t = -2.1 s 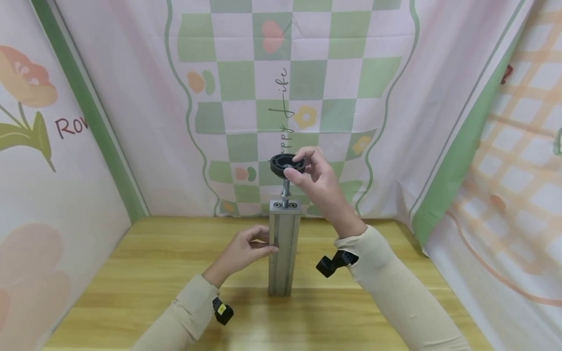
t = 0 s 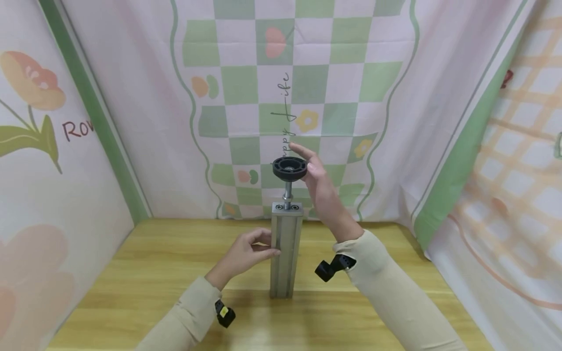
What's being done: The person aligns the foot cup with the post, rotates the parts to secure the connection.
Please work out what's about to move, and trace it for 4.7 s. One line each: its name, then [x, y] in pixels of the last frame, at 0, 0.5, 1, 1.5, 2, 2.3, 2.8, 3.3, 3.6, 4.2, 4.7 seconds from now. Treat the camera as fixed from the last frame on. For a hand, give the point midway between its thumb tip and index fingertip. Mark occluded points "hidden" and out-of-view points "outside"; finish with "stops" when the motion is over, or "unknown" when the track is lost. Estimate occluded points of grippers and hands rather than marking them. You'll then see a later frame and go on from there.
right hand: [311, 154] [306, 161] [305, 165] [306, 157] [305, 158] [305, 162] [302, 159] [305, 160] [303, 163] [306, 156] [305, 161]

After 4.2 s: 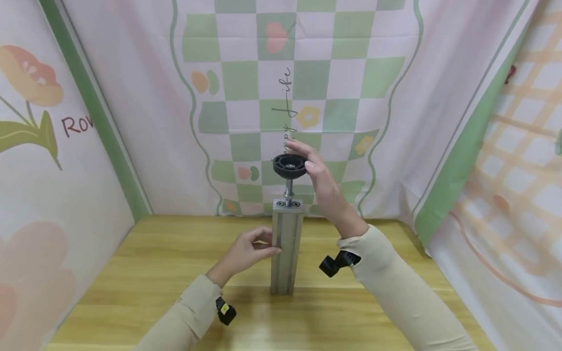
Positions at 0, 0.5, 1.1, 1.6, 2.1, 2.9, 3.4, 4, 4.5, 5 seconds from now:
right hand: [308, 152] [307, 157] [302, 161] [299, 160] [309, 156] [305, 162] [307, 154] [307, 157] [306, 160] [299, 162]

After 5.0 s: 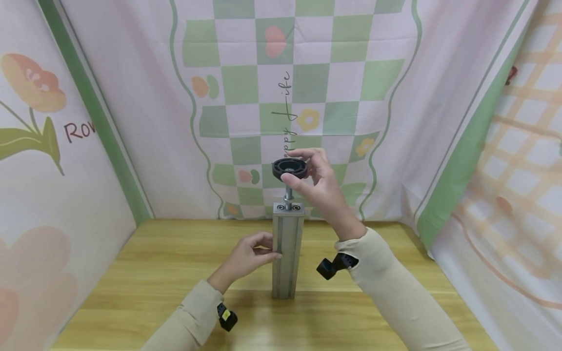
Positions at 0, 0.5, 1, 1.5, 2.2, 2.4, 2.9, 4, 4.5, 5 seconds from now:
right hand: [299, 165] [307, 156] [305, 161] [302, 164] [310, 153] [309, 153] [306, 161] [307, 155] [306, 160] [304, 165]

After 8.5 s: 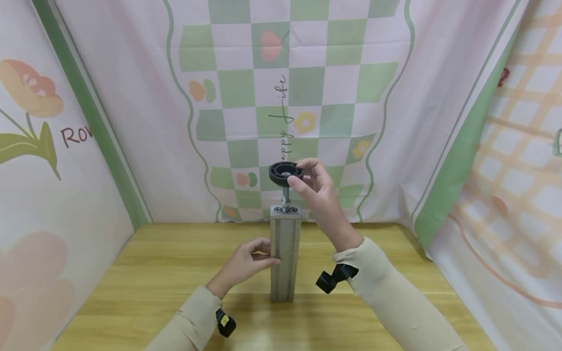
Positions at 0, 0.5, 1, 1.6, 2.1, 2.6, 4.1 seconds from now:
right hand: [306, 175] [310, 164] [307, 160] [307, 169] [307, 177] [308, 166] [305, 177]

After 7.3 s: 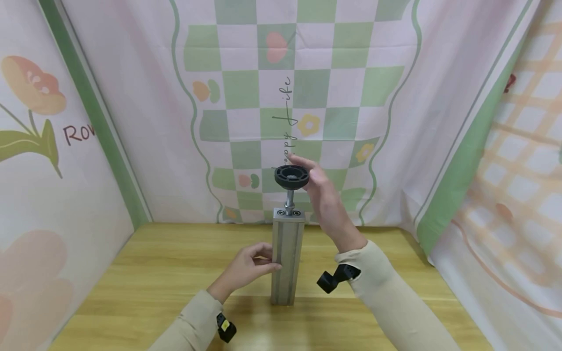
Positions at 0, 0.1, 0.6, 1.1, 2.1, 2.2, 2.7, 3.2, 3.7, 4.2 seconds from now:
right hand: [313, 163] [311, 166] [312, 172] [306, 179] [310, 161] [308, 164] [309, 169] [311, 177] [306, 177] [309, 165]

